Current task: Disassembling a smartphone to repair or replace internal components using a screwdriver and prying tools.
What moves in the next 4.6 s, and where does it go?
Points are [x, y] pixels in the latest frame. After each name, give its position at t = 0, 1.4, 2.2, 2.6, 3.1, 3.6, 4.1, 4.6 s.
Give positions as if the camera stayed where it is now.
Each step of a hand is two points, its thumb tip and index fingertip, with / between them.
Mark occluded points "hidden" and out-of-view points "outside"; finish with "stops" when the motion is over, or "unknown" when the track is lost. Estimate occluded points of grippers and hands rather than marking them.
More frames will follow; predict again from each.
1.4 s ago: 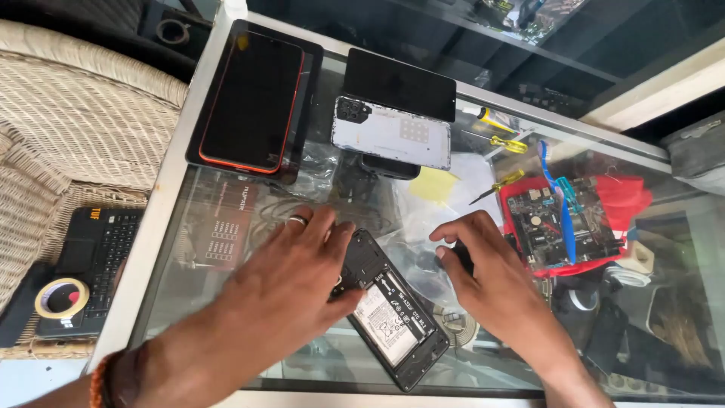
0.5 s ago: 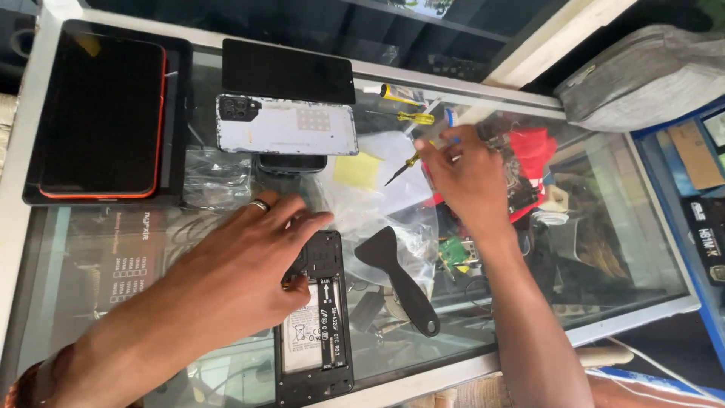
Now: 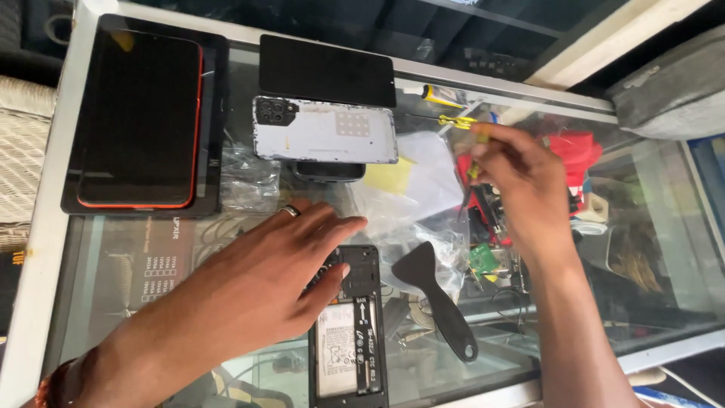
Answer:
yellow-handled screwdriver with black shaft: [473, 170] [401, 238] [385, 239] [387, 237] [380, 260] [361, 276] [374, 292] [370, 280]
left hand: [342, 273]/[364, 226] [350, 281]/[345, 248] [348, 313]/[346, 248] [344, 310]/[339, 248] [336, 305]/[313, 253] [331, 296]/[313, 257] [336, 292]/[309, 257] [335, 292]/[307, 255]
right hand: [480, 152]/[475, 128] [404, 252]/[427, 219] [401, 257]/[409, 235] [407, 242]/[404, 224] [398, 265]/[395, 251] [382, 292]/[372, 279] [352, 329]/[383, 265] [389, 292]/[390, 286]

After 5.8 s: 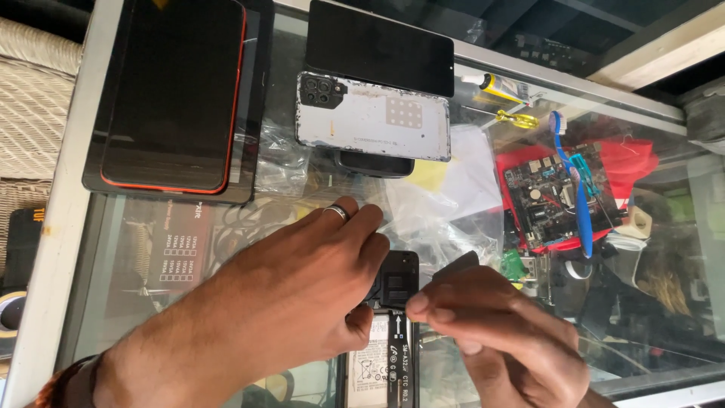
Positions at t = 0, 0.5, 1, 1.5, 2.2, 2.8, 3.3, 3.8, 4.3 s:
yellow-handled screwdriver with black shaft: [412, 312] [426, 311] [440, 309] [418, 316] [418, 319] [436, 313] [438, 323] [480, 305] [497, 288]
left hand: [369, 298]/[348, 264] [364, 295]/[349, 270] [367, 294]/[352, 267] [367, 291]/[357, 269] [370, 312]/[355, 259] [371, 297]/[346, 256] [368, 301]/[357, 256] [368, 310]/[366, 246] [370, 310]/[371, 244]
right hand: [457, 324]/[433, 315] [466, 356]/[421, 336] [443, 347]/[428, 318] [448, 388]/[426, 313] [459, 347]/[428, 329] [452, 354]/[439, 327] [443, 351]/[440, 337] [530, 317]/[545, 303] [546, 300]/[561, 279]

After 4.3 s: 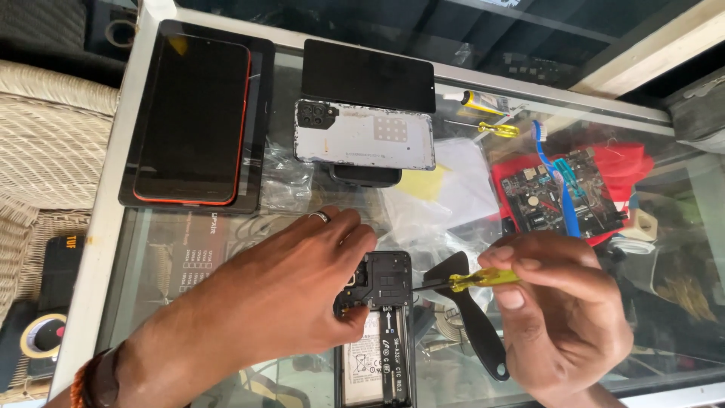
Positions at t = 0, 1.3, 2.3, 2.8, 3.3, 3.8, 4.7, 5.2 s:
yellow-handled screwdriver with black shaft: [470, 280] [389, 279] [386, 289] [388, 285] [390, 303] [382, 308] [393, 294] [397, 293]
left hand: [363, 309]/[362, 248] [357, 304]/[362, 269] [350, 305]/[367, 269] [318, 292]/[370, 264] [337, 288]/[373, 263] [343, 283]/[364, 272] [334, 313]/[342, 309] [342, 318]/[347, 299]
right hand: [514, 287]/[525, 268] [412, 295]/[416, 283] [412, 303]/[408, 293] [414, 294]/[411, 284] [420, 314]/[415, 304] [407, 325]/[405, 314] [418, 304]/[414, 294] [423, 303]/[416, 293]

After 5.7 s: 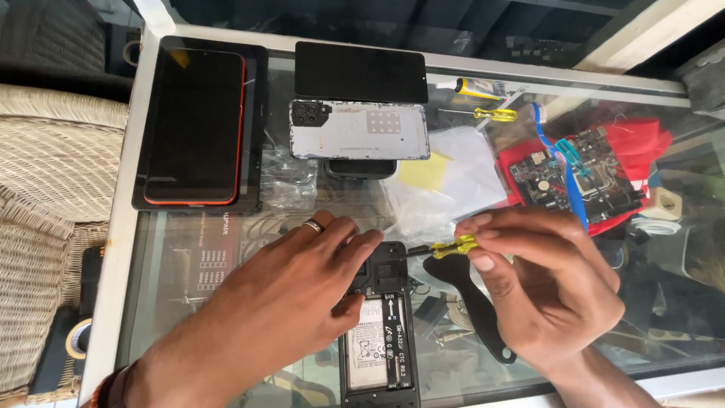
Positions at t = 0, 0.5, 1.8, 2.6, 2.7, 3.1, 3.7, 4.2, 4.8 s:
yellow-handled screwdriver with black shaft: [446, 247] [455, 235] [523, 185] [540, 152] [538, 149] [535, 148] [536, 147] [538, 160] [538, 160]
black plastic phone midframe: [377, 322] [350, 312] [195, 323] [198, 315] [198, 315] [198, 315] [209, 309] [321, 271] [494, 191]
left hand: [358, 301]/[375, 234] [334, 309]/[357, 218] [176, 299]/[198, 224] outside/[402, 268] [364, 407]/[386, 263] [253, 334]/[133, 256] [255, 332]/[155, 249] [322, 310]/[276, 202] [439, 231]/[517, 152]
right hand: [477, 253]/[486, 236] [482, 232]/[490, 221] [549, 151]/[564, 132] [527, 152]/[518, 136] [522, 153]/[517, 135] [520, 153]/[516, 134] [519, 152]/[517, 133] [618, 171]/[595, 161] [705, 331]/[626, 292]

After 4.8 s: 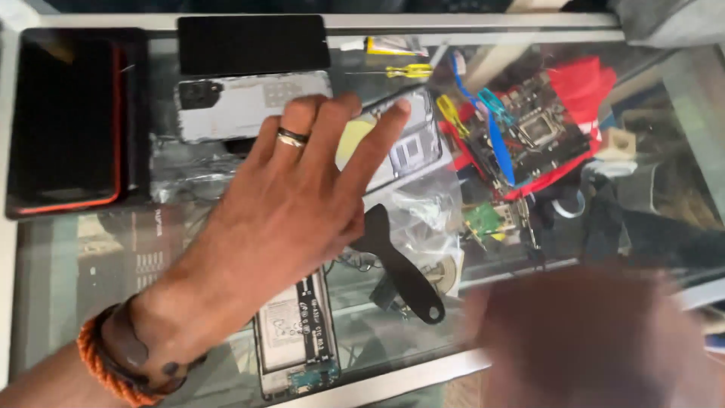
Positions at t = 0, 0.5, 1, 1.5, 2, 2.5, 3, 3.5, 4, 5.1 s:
black plastic phone midframe: [379, 147] [403, 119] [407, 95] [413, 105] [412, 143] [400, 162] [398, 168] [401, 173] [398, 176] [391, 179]
left hand: [347, 199]/[393, 101] [372, 161]/[418, 77] [349, 78]/[358, 78] [366, 98]/[388, 117] [385, 200]/[377, 98] [373, 218]/[367, 122] [374, 224]/[369, 128] [376, 233]/[369, 134] [372, 236]/[366, 136] [362, 233]/[364, 136]
right hand: [539, 263]/[488, 234] [458, 111]/[458, 97] [491, 89]/[494, 79] [495, 97]/[508, 87] [511, 108]/[494, 79] [459, 120]/[454, 99] [457, 128]/[459, 108] [460, 132]/[461, 114] [457, 139]/[460, 120] [457, 142]/[461, 124]

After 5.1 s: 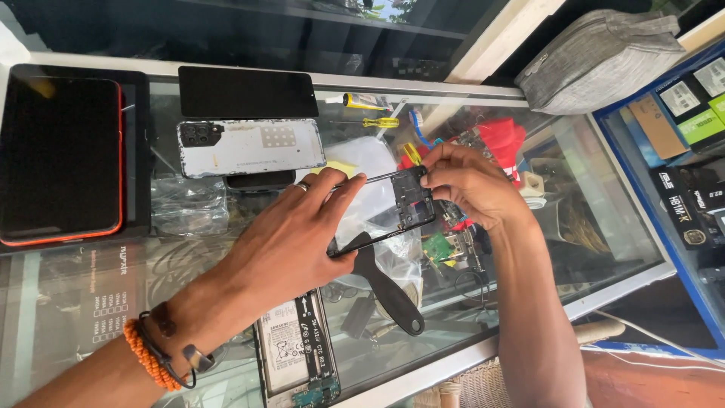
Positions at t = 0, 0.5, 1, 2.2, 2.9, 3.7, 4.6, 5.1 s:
black plastic phone midframe: [377, 211] [373, 200] [375, 202] [374, 207] [374, 207] [372, 210] [370, 200] [375, 128]
left hand: [355, 258]/[359, 175] [350, 249]/[352, 165] [350, 251]/[352, 167] [352, 256]/[354, 169] [353, 261]/[354, 170] [348, 261]/[357, 170] [345, 249]/[357, 158] [351, 177]/[313, 120]
right hand: [425, 182]/[427, 168] [435, 193]/[424, 178] [428, 210]/[435, 193] [422, 216]/[437, 202] [423, 220]/[433, 203] [422, 225]/[437, 206] [425, 201]/[436, 198] [440, 162]/[446, 157]

